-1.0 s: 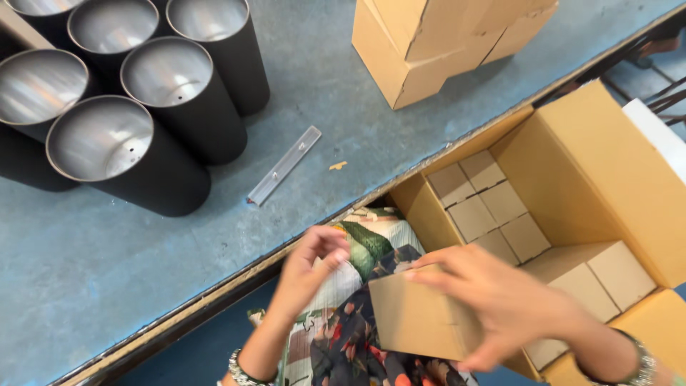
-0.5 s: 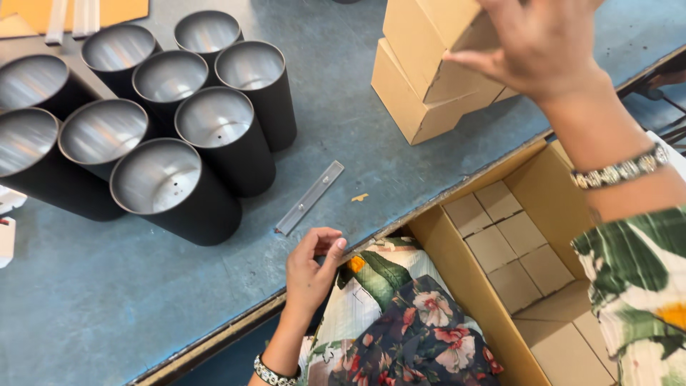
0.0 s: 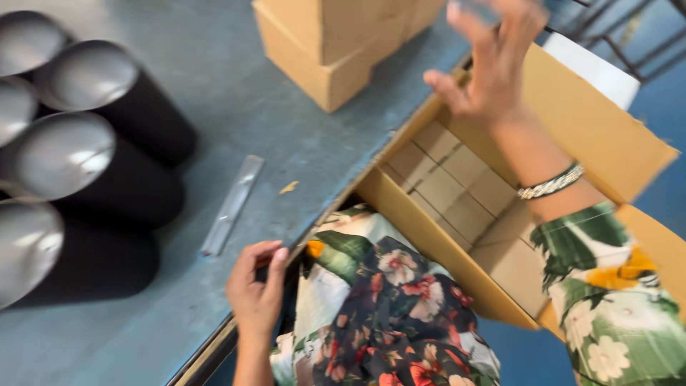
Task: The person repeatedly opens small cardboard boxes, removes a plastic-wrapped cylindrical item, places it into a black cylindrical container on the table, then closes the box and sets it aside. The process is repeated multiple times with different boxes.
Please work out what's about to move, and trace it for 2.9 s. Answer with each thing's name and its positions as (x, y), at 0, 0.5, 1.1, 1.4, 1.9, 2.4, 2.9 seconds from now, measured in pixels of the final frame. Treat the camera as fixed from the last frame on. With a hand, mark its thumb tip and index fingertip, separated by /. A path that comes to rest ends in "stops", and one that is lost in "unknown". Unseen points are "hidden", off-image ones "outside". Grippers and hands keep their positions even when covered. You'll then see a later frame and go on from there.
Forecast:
small brown cardboard box: (514, 277) (514, 277) (484, 250) (496, 222) (407, 275) (397, 315) (385, 312)
left hand: (281, 250)/(277, 246) (258, 273)/(253, 270) (274, 262)/(269, 260) (292, 259)/(285, 256) (433, 326)/(415, 274) (401, 368)/(381, 295) (395, 364)/(367, 308)
right hand: (430, 88)/(456, 27) (506, 274)/(491, 239) (509, 278)/(449, 239) (533, 246)/(498, 184) (434, 279)/(433, 213) (428, 365)/(379, 277) (413, 352)/(368, 296)

